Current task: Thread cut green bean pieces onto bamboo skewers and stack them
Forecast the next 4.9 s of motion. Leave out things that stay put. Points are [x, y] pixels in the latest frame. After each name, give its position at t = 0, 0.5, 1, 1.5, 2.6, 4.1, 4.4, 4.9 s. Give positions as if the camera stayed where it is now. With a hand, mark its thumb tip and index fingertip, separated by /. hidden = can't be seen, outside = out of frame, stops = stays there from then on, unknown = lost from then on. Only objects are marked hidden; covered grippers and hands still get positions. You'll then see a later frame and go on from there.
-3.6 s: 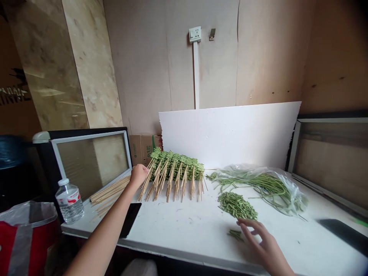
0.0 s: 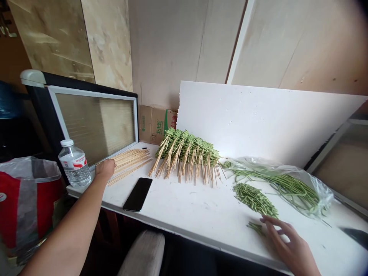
thin bamboo skewer: hidden hidden hidden [153, 162] [248, 208] [250, 211] stops
cut green bean piece: hidden hidden hidden hidden [296, 205] [296, 208] [296, 210] [296, 212]
right hand: [266, 226]/[264, 219] [267, 226]/[264, 219] [268, 225]/[264, 220] [266, 224]/[260, 219] [304, 209]/[289, 205] [306, 211]/[292, 208] [304, 212]/[291, 209] [305, 214]/[291, 211]

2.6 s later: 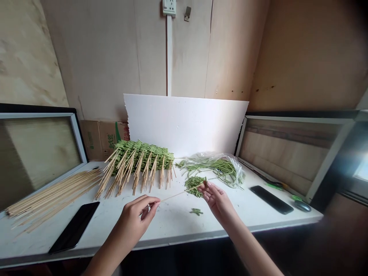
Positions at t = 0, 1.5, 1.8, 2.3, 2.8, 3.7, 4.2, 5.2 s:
thin bamboo skewer: [174, 195] [175, 198] [176, 199] [175, 200] [177, 201] [179, 203] [178, 201] [184, 210]
cut green bean piece: [205, 182] [204, 184] [205, 186] [203, 187] [204, 185] [204, 187] [204, 187] [194, 199]
left hand: [157, 206]/[161, 204] [161, 207]/[164, 208] [161, 208]/[164, 208] [160, 208]/[163, 211] [162, 211]/[166, 213] [164, 214]/[167, 218] [164, 211]/[166, 211] [174, 220]/[178, 226]
right hand: [208, 183]/[203, 183] [207, 184]/[204, 185] [207, 185]/[203, 186] [206, 186]/[202, 187] [208, 186]/[204, 186] [207, 187]/[202, 188] [207, 187]/[202, 190] [198, 194]/[195, 199]

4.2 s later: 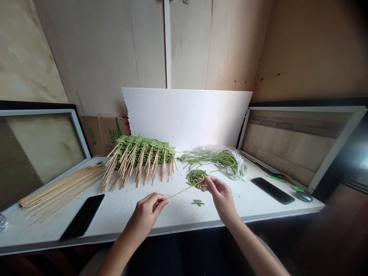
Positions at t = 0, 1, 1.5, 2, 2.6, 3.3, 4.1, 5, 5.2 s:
thin bamboo skewer: [179, 192] [185, 201] [185, 204] [176, 195] [176, 194] [185, 199] [183, 199] [180, 198] [180, 198]
cut green bean piece: [205, 179] [194, 191] [188, 195] [181, 187] [180, 188] [188, 196] [188, 197] [187, 194] [185, 194]
cut green bean piece: hidden hidden hidden hidden [198, 189] [207, 181] [206, 180] [203, 182] [199, 183]
left hand: [166, 202]/[167, 202] [176, 210]/[180, 216] [180, 209]/[182, 221] [172, 201]/[175, 211] [171, 201]/[174, 210] [176, 205]/[178, 215] [174, 205]/[177, 216] [169, 204]/[170, 212] [165, 206]/[170, 211]
right hand: [207, 179]/[203, 181] [199, 186]/[196, 191] [193, 194]/[190, 198] [197, 191]/[194, 189] [199, 190]/[199, 191] [209, 177]/[205, 179] [209, 179]/[205, 180] [207, 181]/[205, 181] [205, 182]/[203, 182]

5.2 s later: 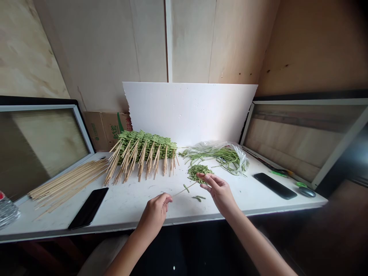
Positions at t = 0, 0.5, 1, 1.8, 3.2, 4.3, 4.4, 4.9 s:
cut green bean piece: [200, 177] [193, 184] [189, 188] [186, 186] [188, 188] [188, 186] [188, 187] [190, 188]
cut green bean piece: hidden hidden hidden hidden [204, 178] [206, 177] [205, 179] [194, 187]
left hand: [167, 199]/[171, 204] [166, 208]/[173, 210] [169, 206]/[173, 211] [169, 199]/[172, 206] [170, 198]/[172, 206] [170, 196]/[170, 201] [169, 197]/[169, 202] [166, 199]/[171, 203]
right hand: [206, 176]/[204, 176] [196, 185]/[194, 188] [191, 191]/[189, 194] [193, 191]/[190, 190] [209, 175]/[204, 175] [208, 174]/[206, 175] [207, 175]/[206, 176] [194, 186]/[194, 190]

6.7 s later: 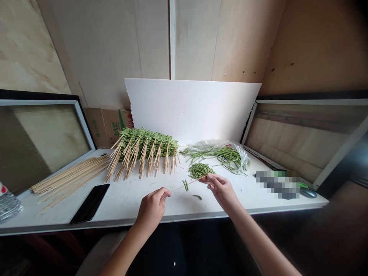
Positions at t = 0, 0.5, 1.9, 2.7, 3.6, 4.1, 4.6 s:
cut green bean piece: [207, 177] [208, 177] [205, 177] [191, 187] [184, 180] [185, 181] [188, 182]
cut green bean piece: [197, 196] [197, 196] [197, 196] hidden [199, 183] [207, 176] [208, 179]
right hand: [209, 175]/[206, 176] [209, 175]/[208, 175] [207, 176]/[205, 177] [192, 190]/[191, 192] [200, 185]/[199, 185] [212, 174]/[206, 174] [212, 177]/[209, 175]

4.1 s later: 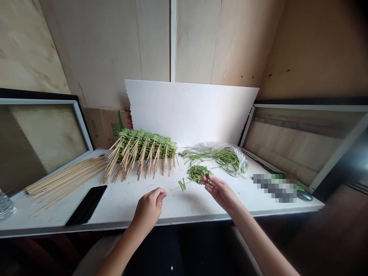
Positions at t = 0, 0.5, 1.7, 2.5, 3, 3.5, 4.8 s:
cut green bean piece: [184, 183] [186, 184] [185, 184] [185, 186] [186, 188] [186, 186] [188, 190]
cut green bean piece: [205, 179] [206, 182] [205, 179] [203, 181] [203, 181] [204, 179] [193, 187]
left hand: [164, 192]/[165, 199] [165, 193]/[166, 199] [165, 194]/[166, 200] [162, 195]/[166, 200] [158, 199]/[166, 200] [166, 193]/[166, 197] [159, 199]/[167, 200]
right hand: [210, 176]/[205, 176] [210, 179]/[207, 177] [207, 177]/[204, 178] [205, 179]/[202, 181] [204, 181]/[201, 181] [205, 179]/[202, 178] [196, 187]/[195, 188]

